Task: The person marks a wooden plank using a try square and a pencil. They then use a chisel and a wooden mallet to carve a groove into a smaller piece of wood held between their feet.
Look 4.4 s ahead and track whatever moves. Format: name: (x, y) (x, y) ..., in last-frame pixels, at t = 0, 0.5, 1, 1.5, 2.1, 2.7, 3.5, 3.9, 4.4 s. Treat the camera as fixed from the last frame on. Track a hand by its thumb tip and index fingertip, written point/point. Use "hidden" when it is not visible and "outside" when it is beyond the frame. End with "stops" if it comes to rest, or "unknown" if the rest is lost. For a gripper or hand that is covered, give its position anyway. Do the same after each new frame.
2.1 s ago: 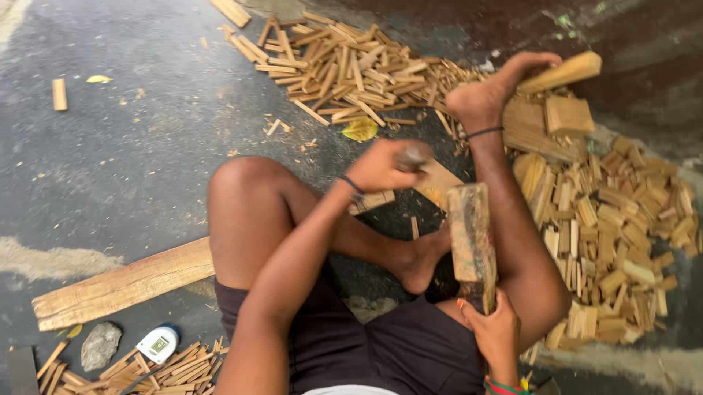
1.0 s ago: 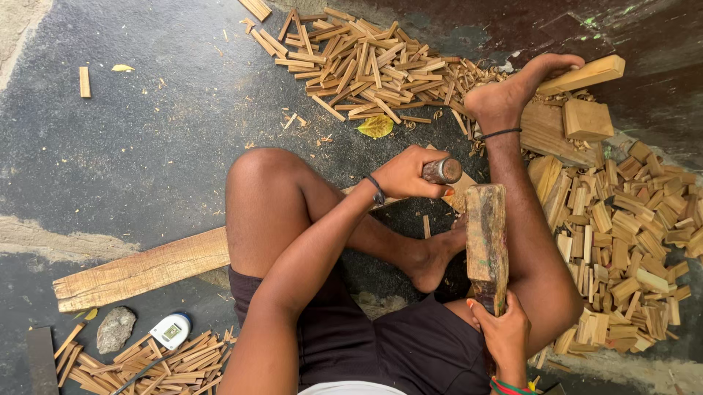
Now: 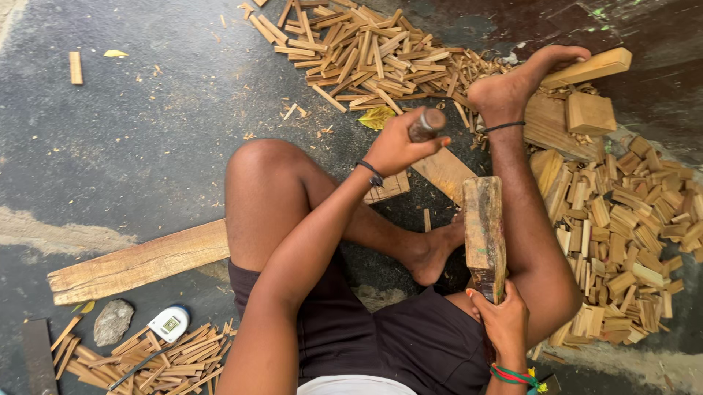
chisel with wooden handle: (421, 131) (448, 182) (438, 155) (434, 152) (419, 155) (436, 163) (398, 130) (422, 150) (425, 148)
wooden mallet with dark handle: (485, 246) (508, 249) (651, 336) (670, 278) (644, 302) (646, 303) (639, 332) (696, 302) (649, 303)
left hand: (445, 144)/(439, 131) (450, 202)/(455, 186) (449, 175)/(453, 159) (445, 175)/(443, 160) (432, 174)/(434, 161) (442, 183)/(444, 166) (419, 143)/(409, 144) (437, 168)/(429, 158) (438, 169)/(433, 157)
right hand: (471, 289)/(483, 284) (483, 288)/(493, 283) (488, 79)/(570, 59) (477, 67)/(567, 40) (495, 89)/(574, 75) (489, 93)/(566, 68) (486, 61)/(574, 36) (485, 65)/(575, 40) (474, 83)/(565, 58)

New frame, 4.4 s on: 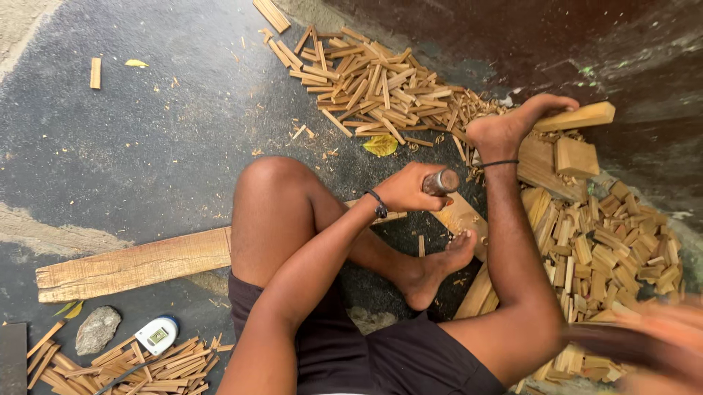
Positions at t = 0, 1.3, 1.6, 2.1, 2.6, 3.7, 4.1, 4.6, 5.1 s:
chisel with wooden handle: (435, 184) (403, 153) (437, 180) (414, 162) (446, 200) (442, 222) (434, 210) (427, 177) (464, 197)
wooden mallet with dark handle: (643, 349) (467, 285) (471, 284) (469, 286) (623, 366) (562, 273) (489, 301) (515, 332) (491, 326)
left hand: (446, 205)/(441, 193) (425, 156)/(419, 158) (450, 200)/(445, 189) (435, 172)/(425, 172) (455, 222)/(454, 205) (446, 241)/(450, 222) (446, 232)/(443, 215) (451, 178)/(433, 171) (486, 214)/(469, 200)
right hand: (483, 130)/(565, 116) (445, 319)/(454, 318) (447, 317)/(455, 315) (447, 318)/(455, 315) (509, 214)/(552, 217) (499, 316)/(546, 305) (469, 350)/(492, 343) (483, 359)/(488, 359) (468, 354)/(475, 353)

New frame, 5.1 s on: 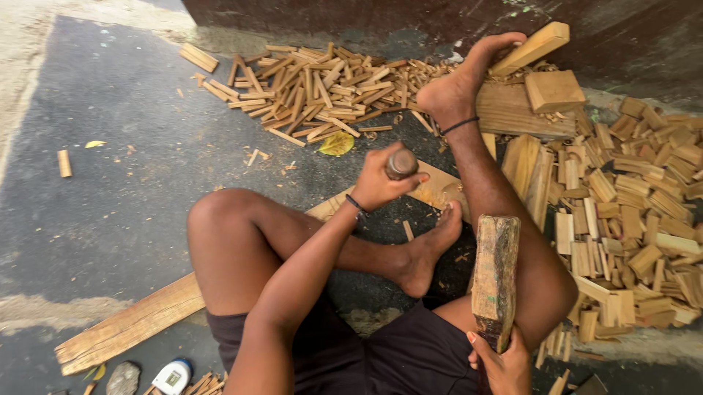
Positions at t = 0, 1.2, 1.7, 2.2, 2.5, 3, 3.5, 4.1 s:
chisel with wooden handle: (399, 167) (379, 178) (377, 176) (387, 164) (413, 178) (409, 176) (396, 181) (405, 168)
wooden mallet with dark handle: (494, 291) (489, 278) (488, 284) (551, 299) (625, 370) (536, 292) (474, 237) (643, 328)
left hand: (425, 178)/(406, 168) (400, 192)/(384, 178) (400, 186)/(385, 174) (407, 179)/(398, 163) (423, 197)/(419, 176) (419, 194)/(415, 173) (410, 195)/(403, 176) (413, 192)/(419, 177)
right hand: (474, 326)/(486, 324) (444, 78)/(509, 41) (438, 81)/(507, 43) (433, 78)/(502, 35) (433, 76)/(502, 35) (422, 72)/(495, 39) (457, 288)/(472, 277) (433, 78)/(498, 40)

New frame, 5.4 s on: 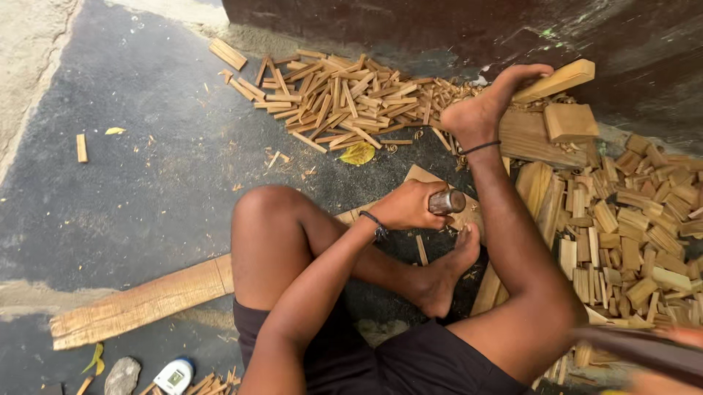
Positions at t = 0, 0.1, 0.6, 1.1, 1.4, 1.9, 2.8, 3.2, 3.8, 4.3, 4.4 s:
chisel with wooden handle: (443, 203) (444, 207) (439, 202) (414, 200) (410, 209) (409, 203) (419, 202) (416, 199) (413, 176) (403, 163) (416, 173)
wooden mallet with dark handle: (648, 351) (617, 326) (491, 224) (497, 294) (501, 285) (492, 282) (490, 280) (484, 280) (484, 279) (523, 285) (576, 306)
left hand: (447, 228)/(446, 206) (446, 228)/(444, 207) (446, 225)/(444, 207) (424, 218)/(422, 202) (425, 222)/(419, 207) (418, 221)/(419, 204) (433, 218)/(427, 201) (432, 217)/(423, 201) (428, 187)/(426, 166) (423, 175)/(421, 164) (430, 188)/(432, 176)
right hand: (464, 95)/(541, 65) (462, 106)/(535, 77) (480, 209)/(538, 185) (473, 334)/(482, 324) (476, 322)/(487, 318) (472, 325)/(482, 320) (472, 321)/(483, 314) (468, 321)/(479, 314) (468, 319)/(480, 312) (485, 282)/(510, 277) (474, 175)/(532, 158)

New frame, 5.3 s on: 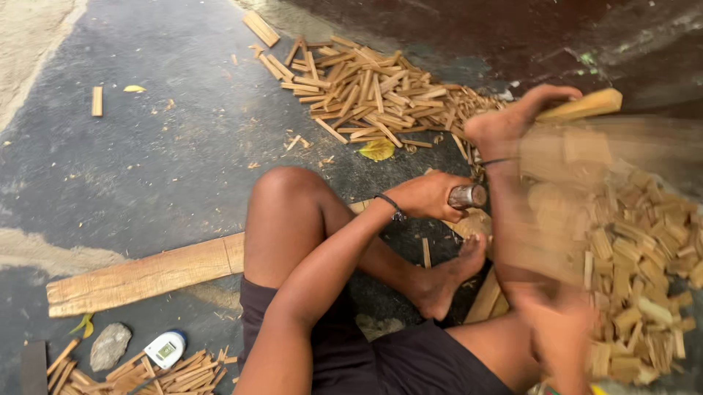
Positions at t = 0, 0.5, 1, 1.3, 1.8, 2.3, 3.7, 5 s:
chisel with wooden handle: (462, 197) (456, 193) (460, 194) (453, 202) (430, 193) (428, 207) (424, 167) (414, 180)
wooden mallet with dark handle: (571, 208) (663, 361) (555, 268) (507, 228) (502, 286) (477, 292) (509, 277) (492, 218)
left hand: (458, 221)/(468, 198) (456, 215)/(460, 197) (462, 216)/(460, 195) (453, 216)/(462, 187) (446, 212)/(440, 193) (443, 211)/(438, 195) (440, 187)/(434, 177) (430, 204)/(425, 193)
right hand: (483, 209)/(521, 197) (490, 109)/(585, 92) (480, 101)/(565, 80) (485, 279)/(518, 266) (481, 334)/(491, 331) (465, 335)/(474, 328) (484, 325)/(495, 319) (469, 284)/(484, 276)

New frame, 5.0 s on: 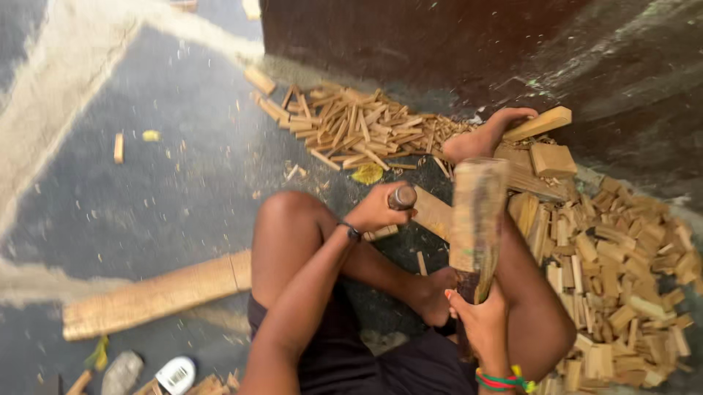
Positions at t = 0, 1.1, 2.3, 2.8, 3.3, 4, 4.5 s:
chisel with wooden handle: (399, 200) (408, 213) (376, 203) (368, 193) (378, 190) (380, 200) (383, 205)
wooden mallet with dark handle: (477, 236) (455, 249) (418, 284) stops
thick square wooden block: (552, 160) (552, 160) (552, 160) (552, 160) (556, 158) (436, 183) (385, 201)
left hand: (415, 220)/(410, 211) (417, 228)/(422, 213) (398, 207)/(389, 206) (386, 200)/(381, 200) (397, 202)/(391, 196) (396, 213)/(391, 206) (401, 213)/(393, 207)
right hand: (459, 296)/(473, 288) (447, 311)/(459, 299) (459, 295)/(477, 291) (546, 217)/(550, 211) (538, 162)/(585, 145) (417, 200)/(445, 168) (393, 211)/(400, 200)

